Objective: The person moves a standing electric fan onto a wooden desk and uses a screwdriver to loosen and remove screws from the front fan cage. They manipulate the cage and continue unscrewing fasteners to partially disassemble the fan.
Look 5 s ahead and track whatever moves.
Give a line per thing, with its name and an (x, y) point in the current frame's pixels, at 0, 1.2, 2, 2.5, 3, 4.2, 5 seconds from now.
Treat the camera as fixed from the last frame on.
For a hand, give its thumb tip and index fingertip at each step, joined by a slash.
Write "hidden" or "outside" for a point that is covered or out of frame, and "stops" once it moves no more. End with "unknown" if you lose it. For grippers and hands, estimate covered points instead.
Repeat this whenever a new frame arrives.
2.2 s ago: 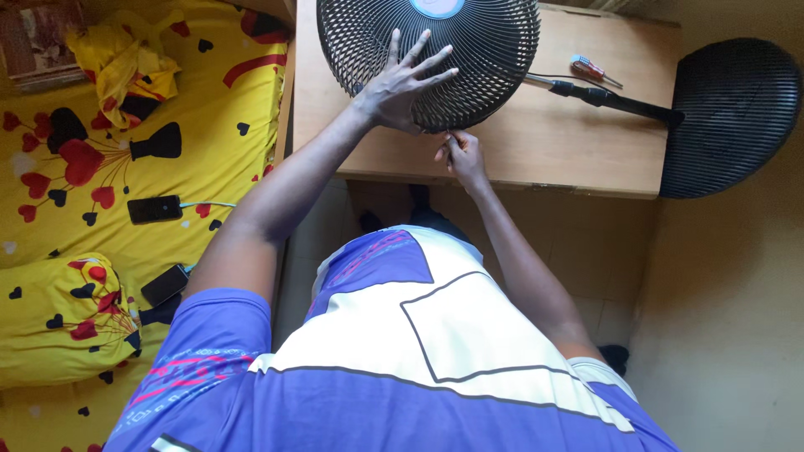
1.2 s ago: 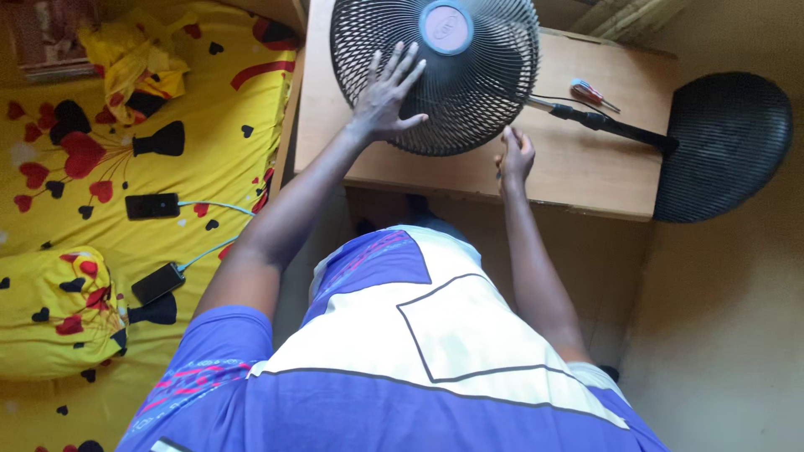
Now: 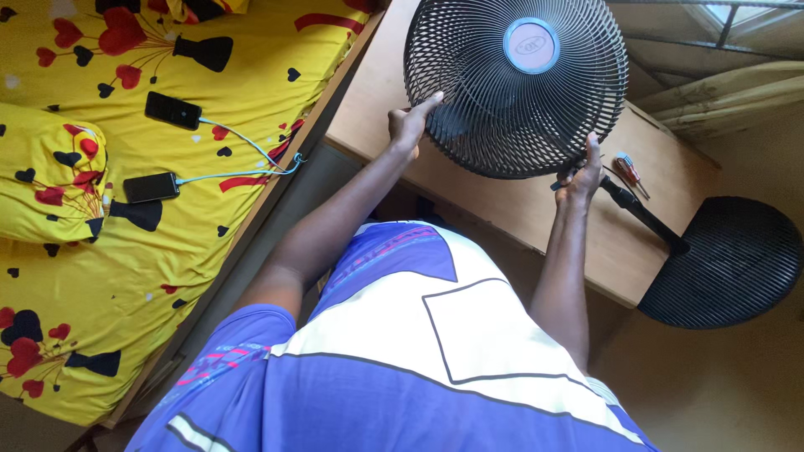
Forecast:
black standing fan: (605, 183) (605, 172) (620, 169) (631, 160) (626, 163) (623, 174) (624, 171)
round black front fan grille: (518, 75) (515, 67) (529, 63) (539, 53) (541, 48) stops
blue-handled screwdriver: (562, 181) (557, 180) (574, 174) (500, 192) (539, 142) (553, 145) (549, 132)
left hand: (441, 95)/(434, 111) (429, 82)/(409, 97) (510, 165)/(584, 96) (542, 138)/(588, 73) (550, 130)/(576, 82) (569, 119)/(576, 87) (566, 118)/(575, 86)
right hand: (593, 135)/(580, 139) (583, 135)/(574, 151) (600, 119)/(587, 139) (525, 169)/(515, 163) (536, 129)/(536, 124) (551, 129)/(552, 124) (540, 118)/(540, 110)

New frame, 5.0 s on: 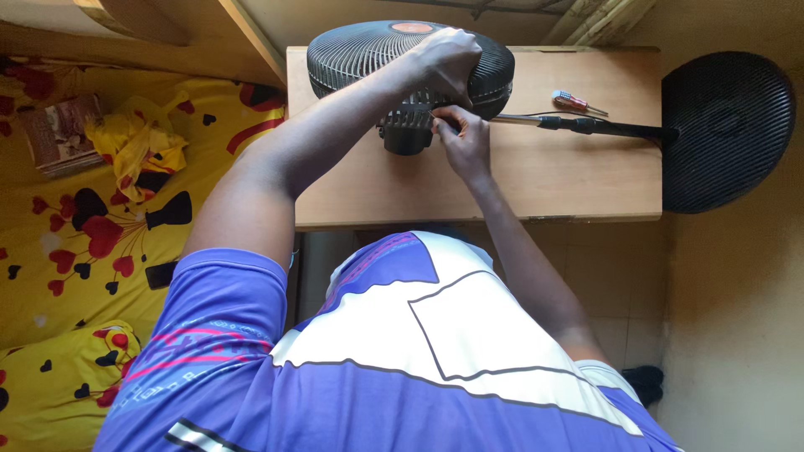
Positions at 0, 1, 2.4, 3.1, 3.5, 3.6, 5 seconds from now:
black standing fan: (544, 122) (543, 122) (529, 136) (466, 141) (446, 151) (440, 150) (441, 139)
round black front fan grille: (410, 55) (410, 54) (407, 67) (372, 85) (383, 89) (382, 87) (372, 69)
blue-handled screwdriver: (451, 126) (436, 123) (424, 128) hidden hidden hidden (462, 140)
left hand: (466, 103)/(458, 73) (472, 106)/(462, 77) (373, 99)/(363, 47) (374, 155)/(393, 76) (389, 156)/(404, 79) (395, 153)/(404, 80) (449, 136)/(439, 97)
right hand: (436, 119)/(433, 111) (424, 118)/(421, 112) (419, 125)/(418, 127) (441, 145)/(442, 105) (449, 148)/(427, 109) (449, 142)/(423, 109) (452, 138)/(470, 139)

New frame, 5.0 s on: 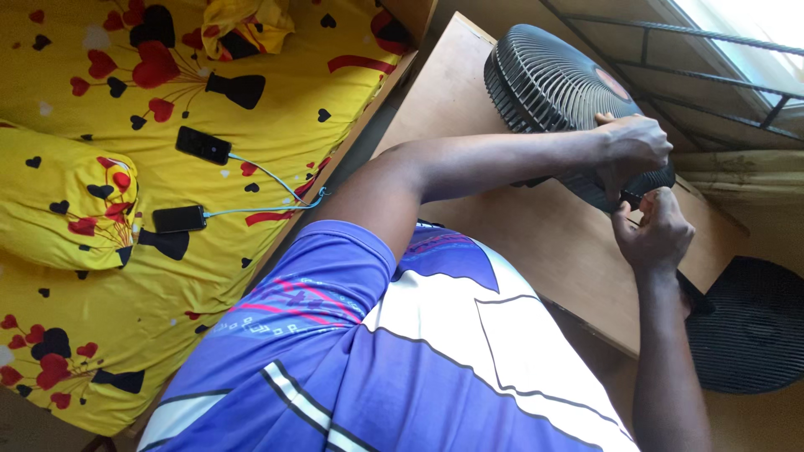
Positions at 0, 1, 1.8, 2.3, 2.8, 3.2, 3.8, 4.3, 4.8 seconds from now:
black standing fan: (603, 195) (697, 213) (695, 216) (704, 220) (702, 222) (699, 223) (689, 224) (683, 222) (679, 221)
round black front fan grille: (583, 100) (602, 112) (604, 112) (616, 113) (610, 116) (611, 116) (604, 117) (601, 115) (596, 116)
blue-handled screwdriver: (637, 208) (615, 206) (598, 205) (588, 204) (631, 219) (628, 217) (626, 208) stops
left hand: (614, 196)/(628, 159) (631, 197)/(644, 168) (634, 190)/(643, 162) (639, 196)/(651, 164) (632, 197)/(641, 166) (632, 199)/(641, 168) (630, 180)/(637, 169) (632, 178)/(638, 170) (626, 180)/(631, 171)
right hand: (629, 202)/(646, 212) (606, 200)/(610, 188) (598, 196)/(600, 185) (589, 192)/(600, 183) (623, 207)/(630, 194) (619, 209)/(623, 194) (618, 205)/(616, 193) stops

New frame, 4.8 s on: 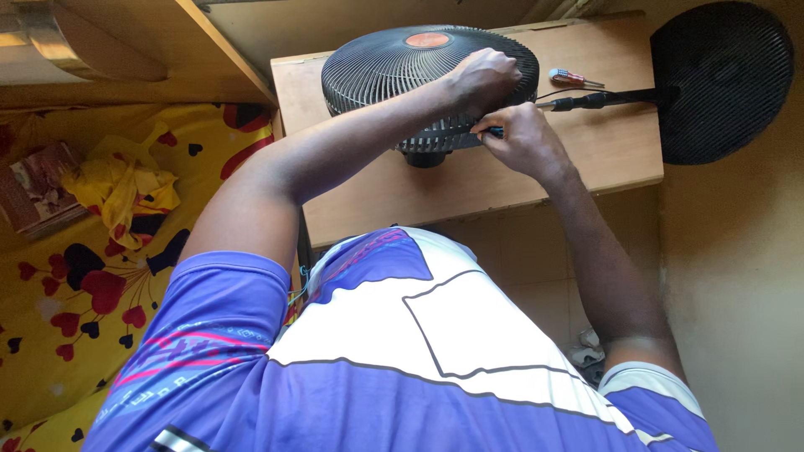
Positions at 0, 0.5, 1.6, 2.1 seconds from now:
blue-handled screwdriver: (492, 131) (477, 149) (492, 151) (487, 164)
left hand: (493, 101)/(491, 91) (505, 117)/(491, 89) (499, 119)/(479, 91) (496, 102)/(479, 71)
right hand: (483, 135)/(475, 128) (470, 148)/(465, 138) (480, 143)/(481, 136) (476, 153)/(476, 143)

